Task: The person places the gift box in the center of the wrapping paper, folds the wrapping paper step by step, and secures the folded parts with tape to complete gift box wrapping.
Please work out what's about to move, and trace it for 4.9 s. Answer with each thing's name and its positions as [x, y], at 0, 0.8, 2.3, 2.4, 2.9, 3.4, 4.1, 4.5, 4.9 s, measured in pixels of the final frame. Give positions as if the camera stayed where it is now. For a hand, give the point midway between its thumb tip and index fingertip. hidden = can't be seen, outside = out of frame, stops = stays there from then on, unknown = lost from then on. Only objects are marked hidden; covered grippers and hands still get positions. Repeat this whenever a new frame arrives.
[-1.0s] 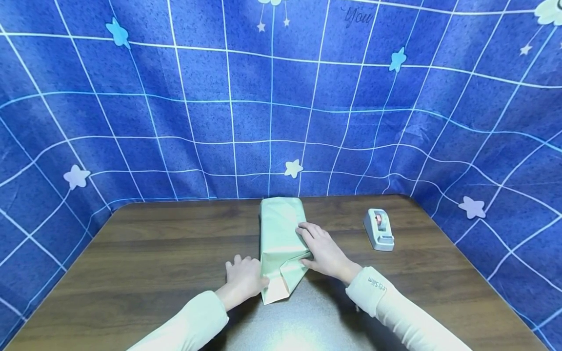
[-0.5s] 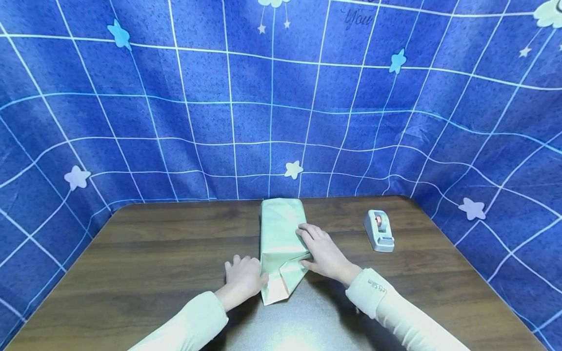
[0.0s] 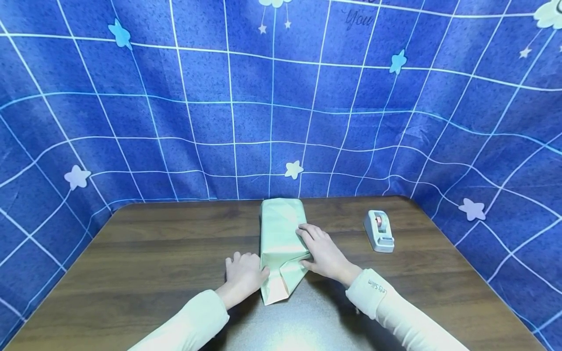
left hand: [257, 271] [255, 250] [272, 248] [272, 249] [274, 251] [276, 248] stops

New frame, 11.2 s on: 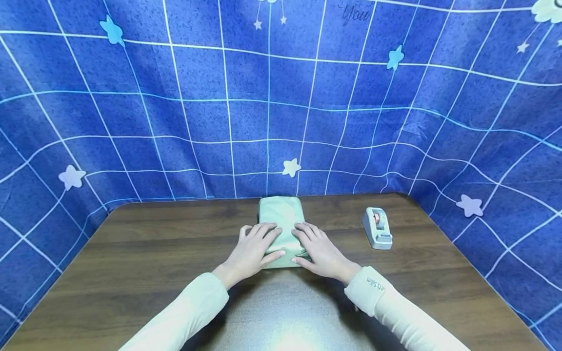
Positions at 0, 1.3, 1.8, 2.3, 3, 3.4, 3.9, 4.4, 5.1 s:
left hand: [277, 240] [278, 240] [276, 242] [269, 250] [267, 249] [266, 249] [269, 249] [272, 248] [274, 237]

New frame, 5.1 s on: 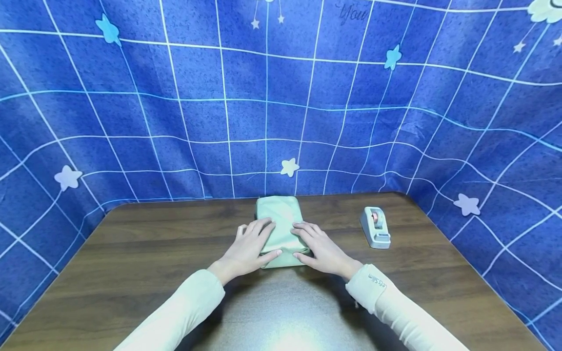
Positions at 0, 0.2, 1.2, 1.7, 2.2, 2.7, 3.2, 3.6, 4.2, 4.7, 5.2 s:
right hand: [287, 242] [286, 242] [351, 218] [376, 234] [376, 235] [375, 233] [379, 231] [382, 234] [382, 234] [377, 238] [375, 238]

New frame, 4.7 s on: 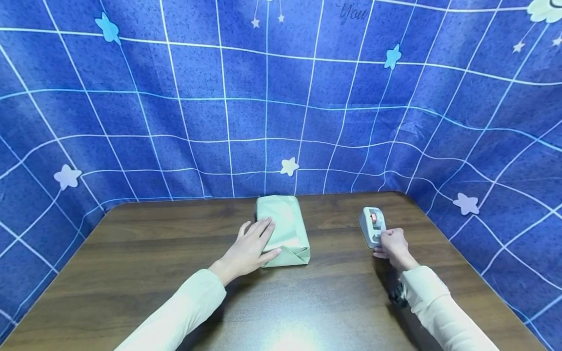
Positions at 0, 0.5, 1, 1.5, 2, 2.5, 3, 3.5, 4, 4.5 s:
piece of clear tape: hidden hidden [382, 237] [381, 237] [382, 237] [383, 237] [384, 238] [375, 224] [344, 224] [309, 236]
right hand: [376, 237] [375, 237] [378, 240] [378, 241] [379, 242] [381, 243] [384, 245] [374, 225] [340, 223] [306, 236]

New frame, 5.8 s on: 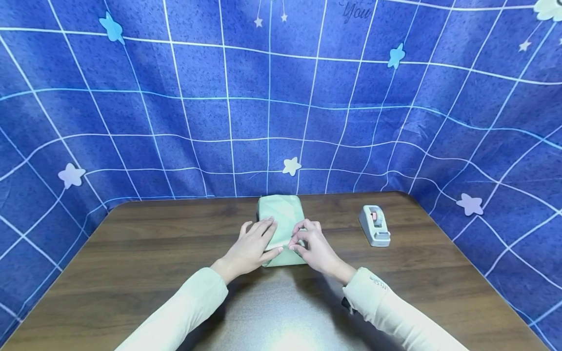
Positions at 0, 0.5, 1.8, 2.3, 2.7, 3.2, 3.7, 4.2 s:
right hand: [284, 248] [283, 247] [283, 242] [283, 245] [286, 234] [289, 229] stops

